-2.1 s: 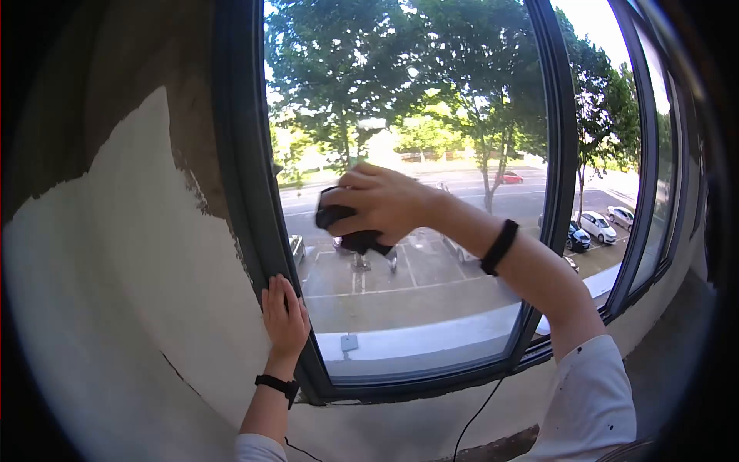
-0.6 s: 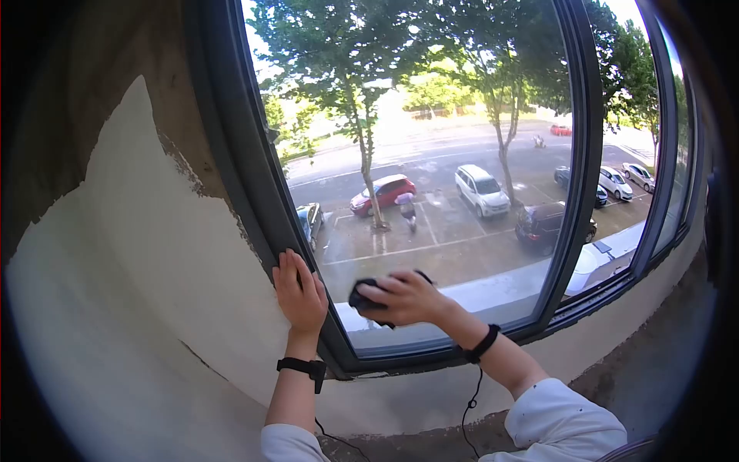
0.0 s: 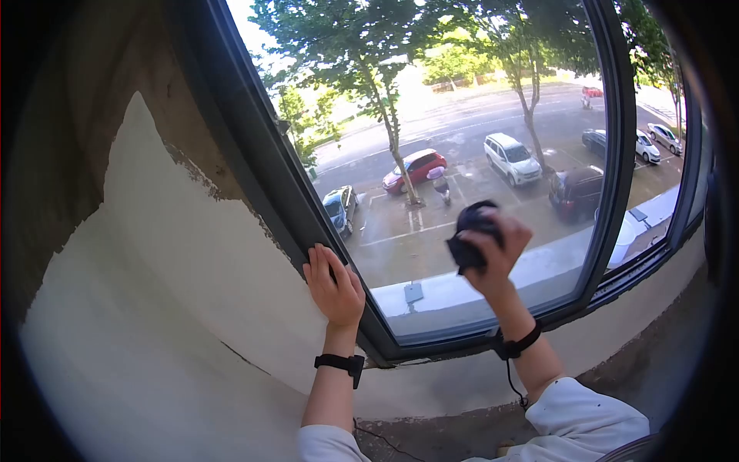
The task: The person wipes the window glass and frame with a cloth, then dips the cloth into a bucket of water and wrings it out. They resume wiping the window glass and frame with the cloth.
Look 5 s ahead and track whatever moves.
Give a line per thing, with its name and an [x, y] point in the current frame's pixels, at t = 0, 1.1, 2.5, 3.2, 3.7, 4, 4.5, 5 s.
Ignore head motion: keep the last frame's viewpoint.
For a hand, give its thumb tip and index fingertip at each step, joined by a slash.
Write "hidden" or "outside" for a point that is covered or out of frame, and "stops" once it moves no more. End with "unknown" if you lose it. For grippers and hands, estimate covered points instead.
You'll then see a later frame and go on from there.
dark cleaning cloth: [475, 234] [535, 271] [524, 282] [461, 319] [396, 321] [498, 318] [439, 312] [547, 181]
right hand: [464, 248]/[472, 237] [515, 271]/[528, 268] [512, 288]/[517, 288] [452, 326]/[454, 328] [393, 327]/[393, 330] [484, 323]/[489, 323] [430, 317]/[433, 322] [538, 195]/[543, 177]

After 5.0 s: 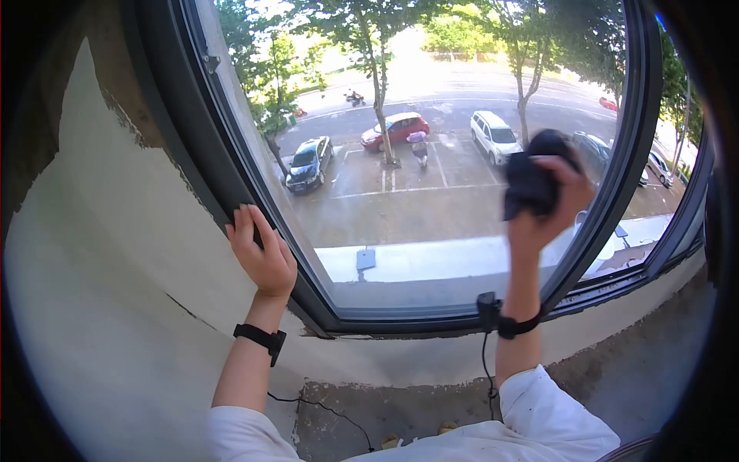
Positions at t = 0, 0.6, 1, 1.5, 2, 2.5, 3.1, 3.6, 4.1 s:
dark cleaning cloth: [539, 173] [549, 265] [407, 300] [542, 250] [537, 301] [484, 313] [469, 301] [349, 205] [537, 91]
left hand: [270, 234]/[253, 206] [270, 233]/[253, 205] [267, 234]/[250, 208] [266, 234]/[246, 208] [261, 234]/[240, 209] [262, 237]/[236, 211] [272, 239]/[251, 212] [281, 239]/[264, 213] [281, 238]/[269, 210]
right hand: [523, 186]/[535, 167] [540, 261]/[546, 258] [405, 308]/[402, 307] [525, 252]/[539, 254] [528, 302]/[538, 298] [477, 319]/[482, 314] [456, 310]/[456, 303] [348, 224]/[338, 212] [513, 97]/[532, 80]

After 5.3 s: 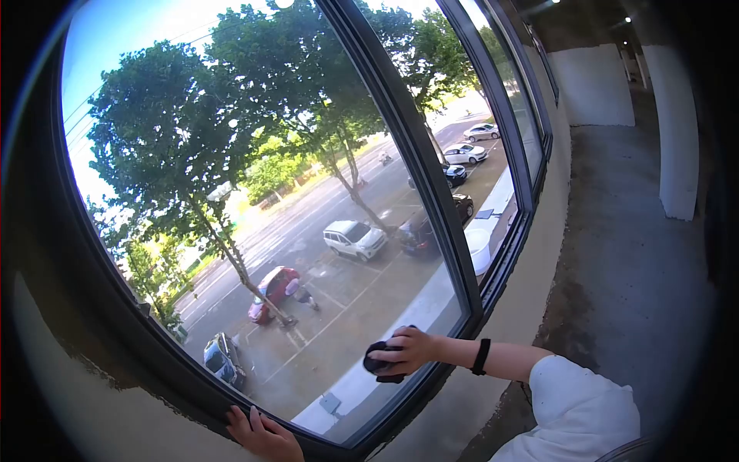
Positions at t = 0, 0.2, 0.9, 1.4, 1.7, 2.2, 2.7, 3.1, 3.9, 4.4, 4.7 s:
dark cleaning cloth: [385, 360] [431, 277] [466, 349] [577, 283] [549, 253] [475, 218] [472, 256] [466, 261] [470, 224] [475, 249] [474, 263]
left hand: [262, 416]/[250, 407] [263, 416]/[240, 408] [460, 372]/[440, 375] [573, 272]/[563, 273] [547, 243]/[531, 241] [471, 227]/[462, 222] [478, 252]/[470, 259] [478, 253]/[470, 263] [480, 233]/[470, 238] [476, 258]/[465, 256] [475, 263]/[471, 268]
right hand: [384, 369]/[379, 367] [415, 291]/[423, 277] [469, 354]/[459, 347] [588, 293]/[576, 273] [558, 256]/[550, 258] [486, 218]/[476, 210] [480, 258]/[465, 262] [479, 264]/[463, 269] [465, 204]/[463, 202] [478, 239]/[474, 243] [476, 266]/[467, 271]

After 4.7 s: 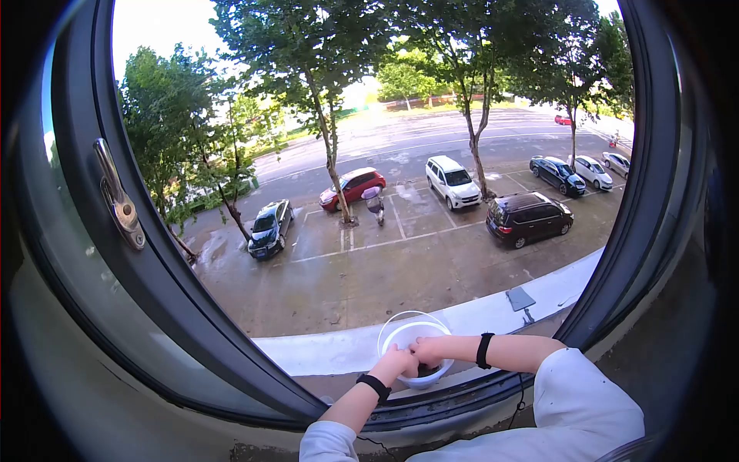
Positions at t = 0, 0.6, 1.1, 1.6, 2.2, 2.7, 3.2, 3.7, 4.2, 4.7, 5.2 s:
dark cleaning cloth: [423, 364] [420, 366] [439, 343] [431, 334] [424, 338] [416, 353] [412, 329] [410, 337] [420, 338] stops
left hand: [411, 372]/[411, 366] [422, 376]/[417, 361] [437, 353]/[434, 342] [421, 329]/[429, 304] [421, 327]/[445, 310] [415, 327]/[438, 317] [382, 336]/[387, 320] [390, 324]/[412, 329] [402, 314]/[412, 321] [400, 320]/[419, 323] [406, 314]/[396, 324]
right hand: [426, 366]/[415, 360] [431, 372]/[426, 364] [428, 318]/[424, 299] [442, 323]/[439, 309] [412, 372]/[412, 347] [399, 372]/[398, 349] [430, 338]/[429, 327] [415, 345]/[414, 327] [438, 347]/[432, 328] [431, 357]/[411, 346] [424, 343]/[421, 309]

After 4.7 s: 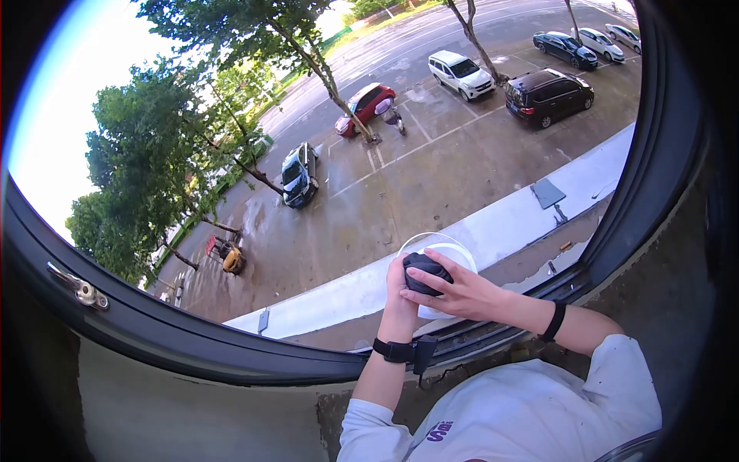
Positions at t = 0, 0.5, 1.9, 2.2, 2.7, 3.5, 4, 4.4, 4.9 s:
dark cleaning cloth: [425, 274] [424, 266] [422, 267] [426, 263] [450, 244] [516, 258] [541, 259] [588, 293] [638, 354]
small white plastic bucket: [438, 283] [438, 283] [438, 283] [438, 283] [438, 283] [453, 272] [492, 235] [523, 239] [509, 231]
left hand: [404, 252]/[425, 251] [410, 244]/[401, 257] [427, 248]/[412, 244] [411, 252]/[417, 251] [404, 274]/[394, 264] [433, 251]/[427, 255] [473, 225]/[469, 225] [502, 232]/[503, 222] [488, 226]/[483, 203]
right hand: [441, 291]/[407, 287] [434, 273]/[421, 237] [425, 293]/[430, 285] [436, 274]/[432, 254] [458, 265]/[459, 228] [513, 279]/[524, 250] [542, 281]/[548, 248] [581, 316]/[600, 285] [635, 358]/[637, 357]

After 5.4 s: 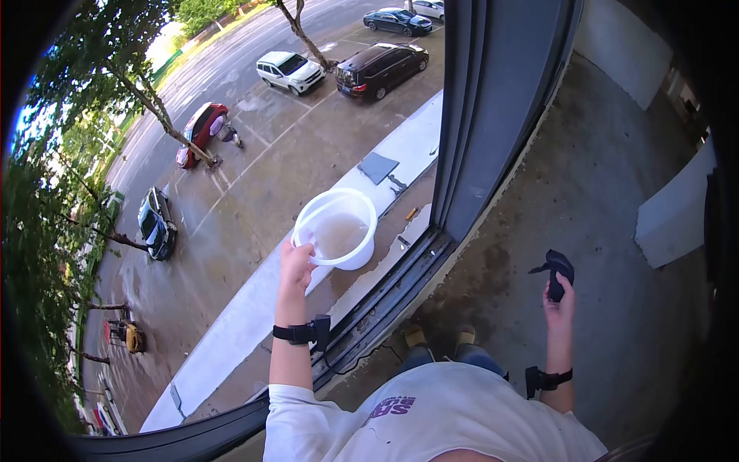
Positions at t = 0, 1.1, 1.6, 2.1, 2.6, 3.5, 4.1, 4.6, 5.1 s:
dark cleaning cloth: [557, 273] [570, 282] [573, 277] [575, 274] [567, 279] [597, 203] [573, 197] [601, 24] hidden
small white plastic bucket: [337, 230] [371, 237] [351, 236] [413, 240] [413, 240] [413, 240] hidden hidden hidden
left hand: [313, 251]/[310, 231] [331, 223]/[310, 191] [325, 202]/[324, 201] [318, 199]/[317, 188] [566, 290]/[579, 260] [604, 219]/[614, 200] [586, 204]/[585, 193] [594, 78]/[606, 34] [510, 62]/[519, 5]
right hand: [559, 273]/[558, 274] [572, 281]/[570, 283] [574, 278]/[573, 279] [575, 277]/[575, 275] [564, 295]/[575, 275] [599, 204]/[588, 199] [569, 189]/[563, 193] [594, 27]/[606, 15] unknown

